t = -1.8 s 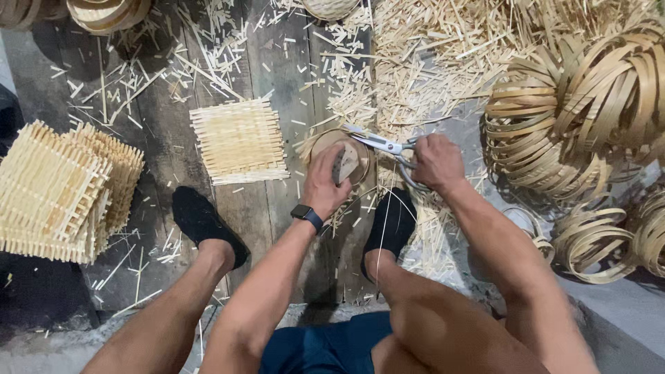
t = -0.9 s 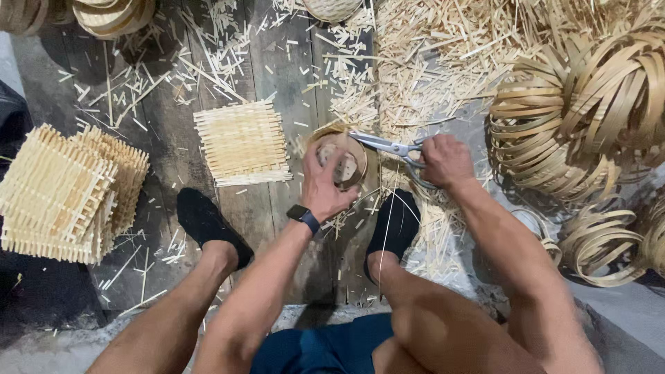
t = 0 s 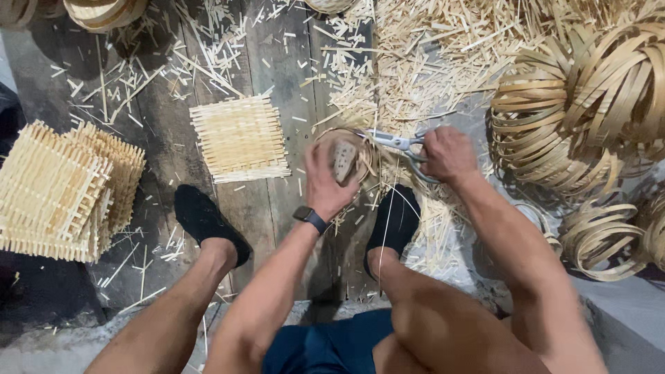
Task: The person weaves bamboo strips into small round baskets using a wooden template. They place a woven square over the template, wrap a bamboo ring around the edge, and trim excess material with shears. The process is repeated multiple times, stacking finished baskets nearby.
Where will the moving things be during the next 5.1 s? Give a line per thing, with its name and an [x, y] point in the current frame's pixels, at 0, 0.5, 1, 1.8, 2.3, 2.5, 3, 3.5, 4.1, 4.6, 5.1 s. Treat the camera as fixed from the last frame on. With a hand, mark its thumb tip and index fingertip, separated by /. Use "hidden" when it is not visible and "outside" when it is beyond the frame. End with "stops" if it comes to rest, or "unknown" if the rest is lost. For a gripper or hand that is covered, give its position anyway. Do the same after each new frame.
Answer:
metal shears with dark handles: [403, 144] [410, 139] [405, 144] [452, 129] stops
round wooden template with block handle: [342, 158] [344, 160] [348, 166] [353, 175] [351, 167] [352, 169] [353, 163] [362, 177] [370, 180] [385, 183] [351, 184]
small round bamboo basket: [342, 157] [344, 160] [347, 166] [352, 173] [351, 168] [352, 170] [352, 163] [358, 164] [359, 162] outside outside
left hand: [348, 178]/[338, 141] [341, 180]/[343, 147] [341, 183]/[353, 155] [338, 156]/[334, 150] [329, 151]/[328, 151] [330, 185]/[335, 181] [334, 182]/[336, 177] [349, 164]/[343, 155] [344, 147]/[345, 146] outside [334, 168]/[334, 163]
right hand: [418, 150]/[429, 138] [429, 148]/[442, 138] [426, 150]/[434, 140] [374, 158]/[378, 157] [380, 163]/[379, 169] [379, 170]/[378, 173] [381, 178]/[378, 175] [371, 177]/[377, 170] [372, 188]/[379, 172] [405, 185]/[401, 171] [377, 170]/[362, 167]

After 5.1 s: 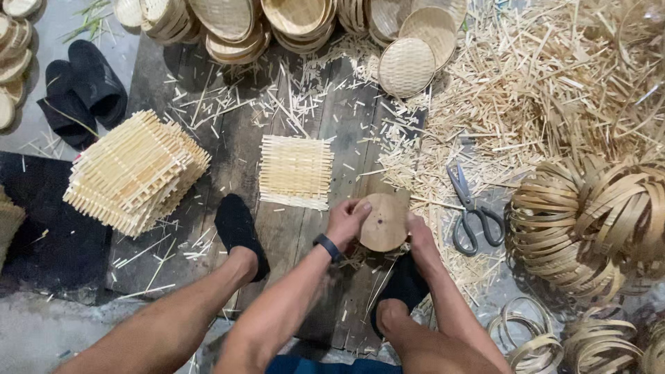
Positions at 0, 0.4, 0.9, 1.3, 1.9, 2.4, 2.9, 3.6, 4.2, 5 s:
round wooden template with block handle: [381, 222] [371, 211] [365, 210] [366, 210] [368, 214] hidden hidden hidden hidden hidden
woven bamboo square: [296, 171] [296, 171] [296, 172] [264, 148] [334, 170] [369, 205] [370, 205] [368, 202] [369, 201] [364, 205]
woven bamboo square: hidden hidden hidden [265, 153] [281, 168] stops
left hand: [368, 207]/[367, 205] [291, 200]/[293, 172] [280, 177]/[258, 168] [234, 158]/[231, 157] [294, 183]/[290, 181] [338, 212]/[332, 202] [341, 206]/[336, 202] [356, 230]/[354, 227] [354, 230]/[351, 227] [344, 229]/[344, 231]
right hand: [407, 215]/[393, 212] [389, 218]/[384, 223] [385, 219]/[378, 218] [385, 218]/[380, 218] [409, 208]/[398, 208] [391, 215]/[399, 204] [389, 217]/[391, 208] [387, 215]/[392, 209] [386, 215]/[390, 209] [421, 226]/[434, 220]

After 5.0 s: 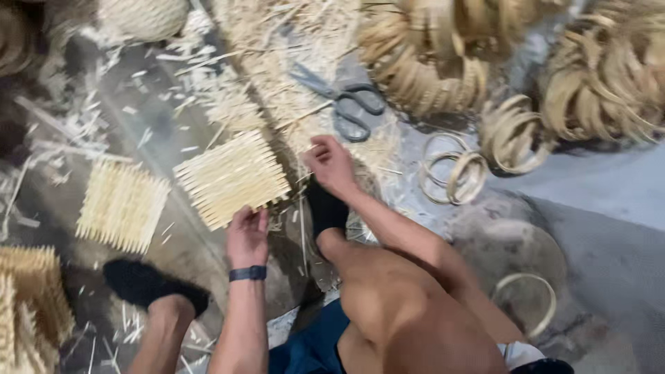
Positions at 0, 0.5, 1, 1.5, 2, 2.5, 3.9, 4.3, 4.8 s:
woven bamboo square: [233, 180] [258, 178] stops
thin bamboo ring: hidden [468, 180] [337, 219] [309, 261] [303, 273] [265, 236] [255, 170] [260, 170] [263, 171]
left hand: [243, 209]/[245, 211] [304, 216]/[309, 222] [292, 183]/[297, 189] [247, 232]/[245, 250] [211, 218]/[255, 246] [181, 211]/[226, 218] [222, 180]/[218, 177] [231, 179]/[225, 177] [235, 179]/[228, 176]
right hand: [307, 157]/[316, 142] [444, 178]/[449, 175] [360, 249]/[357, 224] [275, 247]/[280, 233] [249, 263]/[255, 246] [256, 200]/[256, 182] [282, 155]/[288, 149] [285, 158]/[289, 149] [287, 159]/[291, 152]

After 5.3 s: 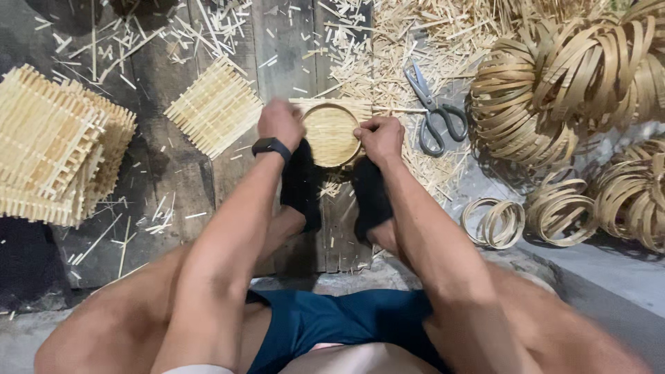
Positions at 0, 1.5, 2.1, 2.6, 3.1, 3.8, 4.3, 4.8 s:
metal shears with dark handles: [432, 109] [432, 109] [432, 109] [432, 109] [432, 109] [432, 109] [430, 108] [424, 127]
round wooden template with block handle: hidden hidden hidden hidden hidden [358, 117] [339, 129] [334, 119]
woven bamboo square: [331, 133] [332, 124] [331, 125] [332, 130] [329, 125] [358, 114] [342, 126] [337, 114]
thin bamboo ring: [330, 135] [329, 129] [328, 129] [329, 131] [328, 128] [354, 113] [339, 129] [334, 119]
left hand: [304, 117]/[302, 112] [327, 95]/[324, 94] [327, 95]/[321, 100] [322, 97]/[310, 93] [300, 114]/[297, 126] [340, 136]/[348, 124] [356, 147]/[331, 116] [345, 142]/[348, 107]
right hand: [358, 131]/[364, 125] [355, 109]/[362, 116] [353, 108]/[361, 118] [336, 77]/[332, 86] [310, 90]/[322, 97] [501, 110]/[508, 119] [435, 139]/[453, 115] [409, 140]/[419, 146]

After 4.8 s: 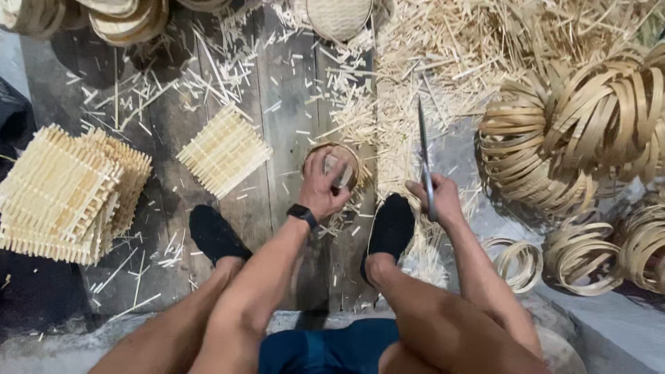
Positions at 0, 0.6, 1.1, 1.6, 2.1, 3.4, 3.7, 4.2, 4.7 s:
metal shears with dark handles: [426, 171] [393, 179] [396, 174] [403, 171] [396, 167] [386, 164] [391, 165] stops
round wooden template with block handle: [332, 168] [329, 170] [341, 174] [343, 171] [345, 174] [340, 175] [338, 171] [343, 174] [344, 176]
woven bamboo square: [332, 168] [329, 169] [341, 173] [343, 171] [344, 173] [340, 173] [337, 169] [343, 174] [344, 175]
thin bamboo ring: [332, 168] [329, 169] [341, 173] [343, 171] [344, 173] [340, 173] [337, 170] [343, 174] [344, 175]
left hand: [343, 189]/[345, 159] [338, 188]/[324, 160] [359, 188]/[344, 163] [349, 188]/[336, 155] [343, 193]/[347, 162] [347, 191]/[344, 165] [345, 186]/[325, 154] [341, 189]/[345, 156] [351, 193]/[360, 165]
right hand: [408, 186]/[419, 192] [379, 199]/[393, 209] [406, 186]/[419, 173] [411, 180]/[426, 172] [410, 178]/[422, 166] [403, 174]/[415, 163] [406, 178]/[419, 166] stops

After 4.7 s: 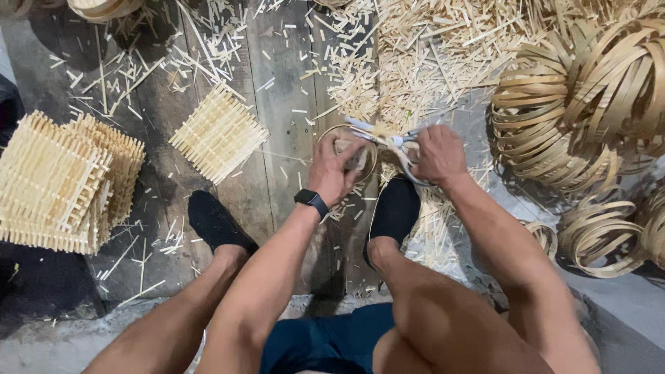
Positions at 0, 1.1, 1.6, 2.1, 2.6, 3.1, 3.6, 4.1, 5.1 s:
metal shears with dark handles: [396, 141] [434, 119] [440, 130] stops
round wooden template with block handle: [346, 156] [349, 164] [357, 163] [346, 157] [342, 160] [353, 173] [383, 189] [356, 182] [332, 178]
woven bamboo square: [346, 155] [348, 163] [356, 163] [346, 158] [339, 159] [345, 162] [261, 82] outside hidden
thin bamboo ring: [346, 155] [348, 163] [356, 163] [346, 158] [339, 159] [345, 162] [261, 82] outside hidden
left hand: [354, 173]/[362, 143] [333, 142]/[332, 136] [339, 143]/[334, 142] [325, 177]/[331, 178] [320, 171]/[321, 173] [332, 154]/[335, 150] [186, 50]/[226, 79] [332, 164]/[338, 180] [228, 161]/[220, 149]
right hand: [413, 155]/[425, 141] [412, 149]/[424, 136] [378, 148]/[379, 149] [370, 171]/[371, 174] [373, 165]/[371, 163] [347, 181]/[357, 170] [398, 193]/[393, 184] [385, 188]/[367, 178] [373, 172]/[366, 176]

